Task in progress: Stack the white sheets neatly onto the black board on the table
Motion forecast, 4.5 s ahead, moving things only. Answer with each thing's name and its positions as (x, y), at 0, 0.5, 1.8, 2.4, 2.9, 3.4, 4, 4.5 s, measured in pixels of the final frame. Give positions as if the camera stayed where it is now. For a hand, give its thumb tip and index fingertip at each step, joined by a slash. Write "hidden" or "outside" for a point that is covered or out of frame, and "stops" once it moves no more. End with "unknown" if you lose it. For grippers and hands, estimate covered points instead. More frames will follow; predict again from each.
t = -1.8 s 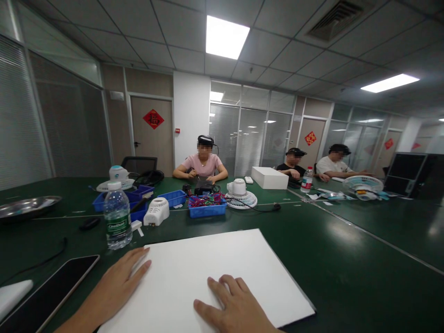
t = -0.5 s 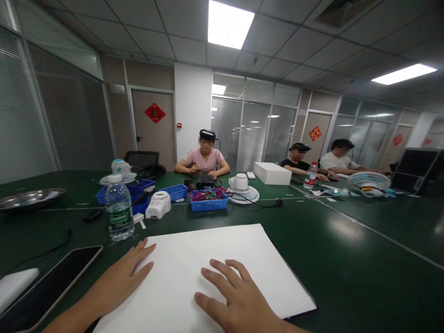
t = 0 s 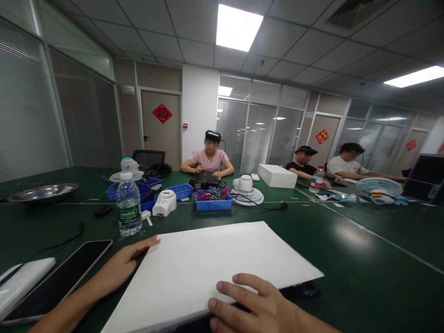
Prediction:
black board: (291, 292) (223, 279) (334, 241) (345, 228) (295, 300) (223, 280) (224, 314) (224, 314)
opaque white sheet: (212, 264) (216, 256) (313, 210) (327, 220) (349, 236) (349, 236) (345, 233) (348, 233)
translucent white sheet: hidden hidden hidden hidden hidden (353, 256) (353, 256) (288, 226)
left hand: (145, 259)/(159, 240) (160, 263)/(165, 240) (156, 255)/(158, 233) (155, 255)/(158, 234) (154, 253)/(157, 235) (154, 245)/(160, 241) (163, 259)/(168, 246) (162, 259)/(168, 246)
right hand: (217, 326)/(214, 313) (240, 295)/(230, 285) (359, 229)/(351, 223) (362, 211)/(357, 204) (354, 285)/(319, 266) outside (295, 237)/(301, 241) (287, 241)/(289, 231)

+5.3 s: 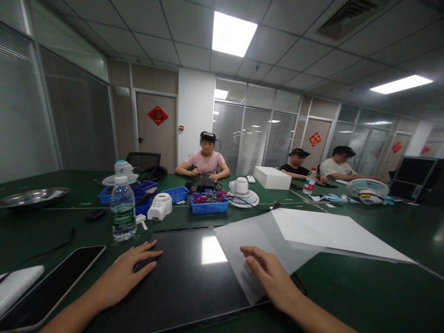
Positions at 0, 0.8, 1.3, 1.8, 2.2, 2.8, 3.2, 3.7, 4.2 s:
opaque white sheet: (333, 231) (333, 231) (333, 231) (334, 236) (303, 242) (223, 257) (209, 263) (209, 269) (205, 272)
translucent white sheet: (267, 250) (219, 267) (204, 273) stops
right hand: (248, 259)/(242, 248) (254, 256)/(256, 258) (257, 252)/(253, 246) (289, 242)/(296, 240) unknown

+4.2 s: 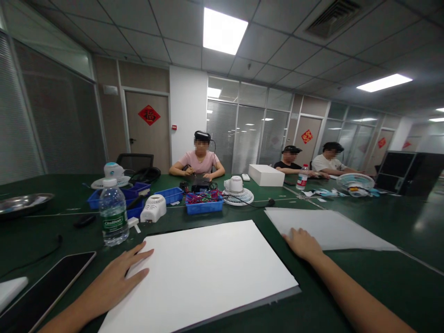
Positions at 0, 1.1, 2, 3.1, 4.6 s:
translucent white sheet: (324, 229) (251, 251) (205, 272) (200, 269) (162, 278)
translucent white sheet: hidden (325, 229) (325, 229) (325, 229) (235, 253)
right hand: (286, 234)/(292, 232) (240, 261)/(235, 248) outside/(222, 279) (249, 275)/(238, 253) (243, 259)/(247, 254)

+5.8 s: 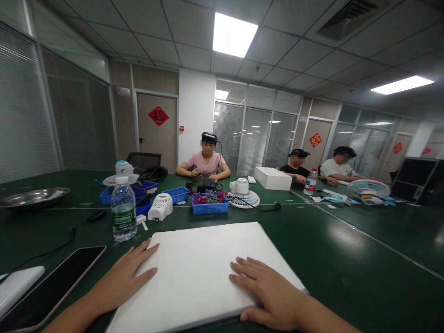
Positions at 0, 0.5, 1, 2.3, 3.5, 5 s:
right hand: (246, 329)/(230, 278) (251, 296)/(237, 265) (267, 250)/(265, 239) (268, 249)/(264, 241) (266, 251)/(262, 237) (251, 291)/(239, 258)

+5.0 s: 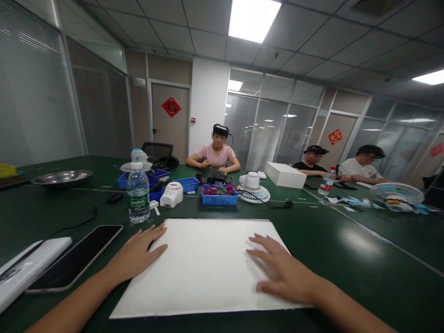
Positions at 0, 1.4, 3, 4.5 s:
black board: hidden (213, 307) (221, 284) (349, 254)
opaque white sheet: (212, 263) (213, 260) (221, 245) hidden
translucent white sheet: (212, 263) (214, 260) (223, 245) hidden
left hand: (165, 244)/(166, 227) (165, 246)/(167, 231) (160, 256)/(167, 230) (162, 246)/(168, 228)
right hand: (261, 286)/(249, 251) (254, 305)/(239, 285) (272, 297)/(256, 294) (400, 249)/(388, 238)

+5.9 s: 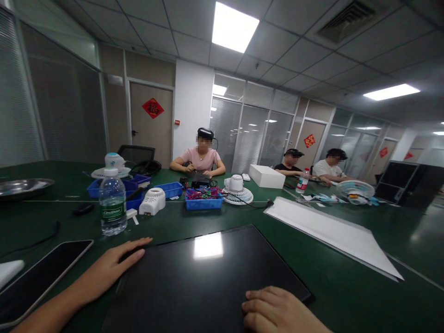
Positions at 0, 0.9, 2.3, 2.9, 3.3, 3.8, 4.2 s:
black board: (205, 282) (274, 254) (274, 254) (274, 254) hidden hidden hidden
translucent white sheet: hidden (322, 229) (202, 261) stops
translucent white sheet: hidden hidden hidden (325, 247) (305, 257) (214, 260) (200, 268)
translucent white sheet: hidden (383, 279) hidden (378, 279) (349, 279) (295, 260) (278, 254)
left hand: (143, 252)/(152, 240) (148, 257)/(149, 240) (145, 261)/(154, 248) (146, 264)/(156, 249) (144, 265)/(153, 250) (145, 264)/(154, 247) (145, 265)/(153, 244)
right hand: (251, 323)/(244, 307) (295, 231)/(299, 234) (293, 229)/(300, 228) (282, 231)/(287, 229) (260, 243)/(264, 247) (238, 264)/(239, 261) (235, 278)/(226, 260)

